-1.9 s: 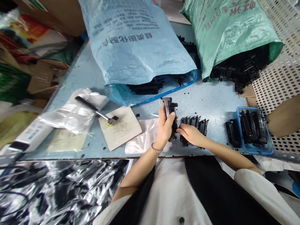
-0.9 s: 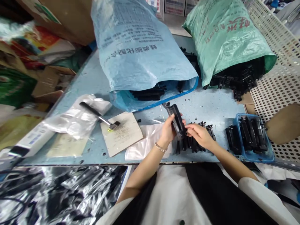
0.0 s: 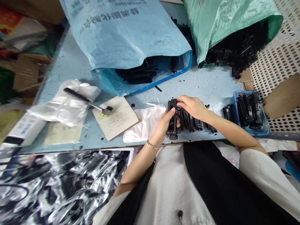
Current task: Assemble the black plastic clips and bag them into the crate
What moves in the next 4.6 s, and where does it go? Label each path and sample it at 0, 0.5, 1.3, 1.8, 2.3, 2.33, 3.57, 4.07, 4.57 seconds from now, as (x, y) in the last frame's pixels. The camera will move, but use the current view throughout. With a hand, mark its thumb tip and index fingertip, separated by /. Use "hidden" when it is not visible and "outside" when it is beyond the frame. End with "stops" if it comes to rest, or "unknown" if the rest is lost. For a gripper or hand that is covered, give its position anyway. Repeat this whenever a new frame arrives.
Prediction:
black plastic clip: (181, 119) (181, 119) (181, 119) (181, 119) (181, 119) (181, 119) (181, 119) (181, 119) (175, 110)
black plastic clip: (173, 118) (173, 126) (172, 128) (178, 114) (162, 102) (164, 103) (170, 133) (160, 129) hidden
small clear plastic bag: hidden hidden hidden (145, 123) (152, 123) (152, 123) (153, 123) (157, 123) hidden
left hand: (174, 108)/(177, 113) (174, 116)/(179, 120) (173, 116)/(181, 121) (162, 120)/(162, 122) (155, 122)/(156, 123) (154, 123)/(155, 122) (147, 133)/(145, 117) (163, 151)/(169, 138) unknown
right hand: (177, 104)/(177, 105) (176, 142)/(178, 140) (195, 118)/(193, 108) (183, 128)/(181, 121) (167, 112)/(166, 113) (167, 112)/(167, 113) (179, 133)/(175, 145) (165, 147)/(164, 140) (182, 115)/(183, 111)

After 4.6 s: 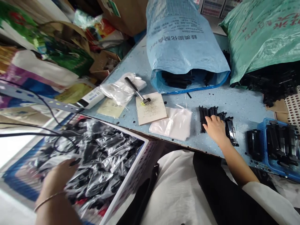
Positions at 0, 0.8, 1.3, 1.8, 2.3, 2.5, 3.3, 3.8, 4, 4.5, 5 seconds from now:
black plastic clip: (203, 117) (200, 123) (192, 132) (169, 141) hidden hidden hidden hidden hidden hidden hidden
black plastic clip: (212, 112) (212, 112) (212, 112) (212, 112) (211, 116) (210, 121) (200, 127) (201, 131) (200, 129) (200, 130) (190, 125)
small clear plastic bag: (172, 123) (177, 125) (178, 122) (170, 135) hidden hidden hidden hidden hidden hidden hidden
small clear plastic bag: hidden hidden hidden hidden (173, 125) (175, 124) (176, 124) (177, 125) (176, 125) (176, 124) (185, 124)
right hand: (205, 124)/(206, 121) (203, 132)/(201, 131) (196, 139)/(193, 139) (196, 136)/(191, 132) (208, 120)/(207, 116) (213, 117)/(206, 112) (202, 136)/(202, 139) (203, 137)/(201, 140) (203, 137)/(202, 139) (200, 139)/(201, 140) (190, 133)/(193, 135)

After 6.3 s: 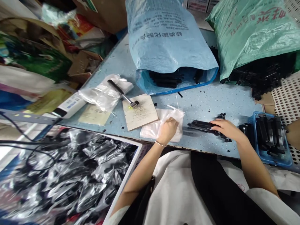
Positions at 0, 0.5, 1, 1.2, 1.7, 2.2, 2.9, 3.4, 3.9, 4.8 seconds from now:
black plastic clip: (202, 127) (187, 133) (164, 133) (116, 153) hidden hidden hidden hidden hidden hidden
black plastic clip: (222, 121) (222, 121) (222, 121) (222, 121) (220, 126) (208, 124) (183, 134) (126, 175) (95, 144) hidden
small clear plastic bag: (166, 124) (170, 124) (167, 128) (127, 147) hidden hidden hidden hidden hidden hidden
small clear plastic bag: hidden hidden hidden (165, 125) (165, 125) (168, 125) (169, 126) (138, 164) (98, 144) hidden
left hand: (178, 123)/(178, 126) (169, 124)/(175, 120) (174, 155)/(180, 145) (123, 162)/(130, 156) (144, 130)/(146, 127) (174, 124)/(175, 126) (172, 134)/(179, 123) (135, 164)/(142, 162) (102, 143)/(104, 138) unknown
right hand: (210, 127)/(207, 125) (190, 141)/(190, 140) (176, 147)/(174, 143) (179, 143)/(176, 140) (218, 125)/(211, 121) (215, 127)/(213, 129) (188, 140)/(185, 139) (177, 147)/(175, 146) (180, 134)/(179, 135) (189, 120)/(188, 121)

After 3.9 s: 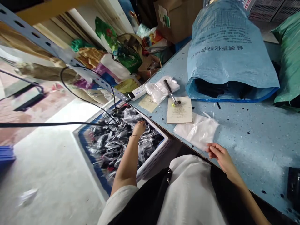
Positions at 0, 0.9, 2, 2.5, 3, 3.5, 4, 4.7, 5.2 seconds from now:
black plastic clip: hidden hidden (244, 152) (239, 134) (263, 163) stops
black plastic clip: hidden hidden hidden hidden hidden (252, 127) (242, 124) (254, 151) (254, 151)
black plastic clip: hidden hidden hidden hidden hidden hidden hidden (224, 93) (226, 129)
right hand: (211, 146)/(207, 145) (221, 135)/(218, 135) (250, 137)/(245, 140) (227, 149)/(227, 155) unknown

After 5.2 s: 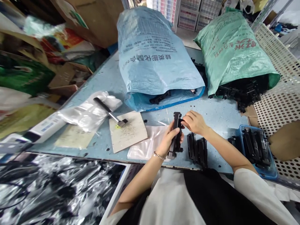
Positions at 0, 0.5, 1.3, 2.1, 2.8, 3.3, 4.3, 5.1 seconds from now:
black plastic clip: (177, 134) (172, 128) hidden hidden hidden hidden hidden hidden
black plastic clip: hidden hidden (176, 139) (175, 140) (177, 136) (187, 143) (198, 141) (198, 141)
black plastic clip: hidden hidden hidden hidden hidden hidden (186, 139) (180, 142)
left hand: (181, 129)/(181, 121) (175, 125)/(174, 120) (182, 137)/(178, 121) (181, 137)/(177, 120) (179, 132)/(178, 122) (184, 141)/(186, 131) (188, 130)/(186, 132) (180, 135)/(176, 128)
right hand: (180, 121)/(183, 121) (177, 147)/(181, 145) (185, 124)/(187, 130) (184, 125)/(185, 136) (186, 115)/(187, 115) (191, 91)/(192, 91) (186, 123)/(186, 122) (193, 129)/(193, 129)

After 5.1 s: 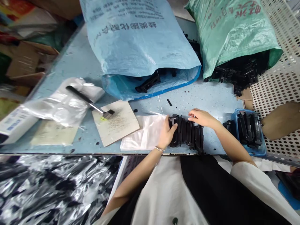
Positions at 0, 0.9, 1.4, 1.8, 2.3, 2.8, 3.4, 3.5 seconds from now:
black plastic clip: (175, 130) (184, 133) stops
black plastic clip: (148, 83) (159, 109) (174, 126) (170, 127) (176, 131) (178, 137) (168, 119) (166, 119)
left hand: (175, 123)/(171, 117) (150, 109)/(154, 101) (175, 118)/(172, 111) (164, 113)/(171, 118) (177, 119)/(177, 123) (171, 130)/(167, 124) (158, 132)/(159, 132) (154, 133)/(158, 131)
right hand: (188, 116)/(189, 116) (160, 104)/(161, 115) (180, 110)/(181, 116) (171, 144)/(176, 143) (210, 133)/(212, 126) (180, 149)/(178, 140) (170, 125)/(167, 128) (168, 125)/(168, 126)

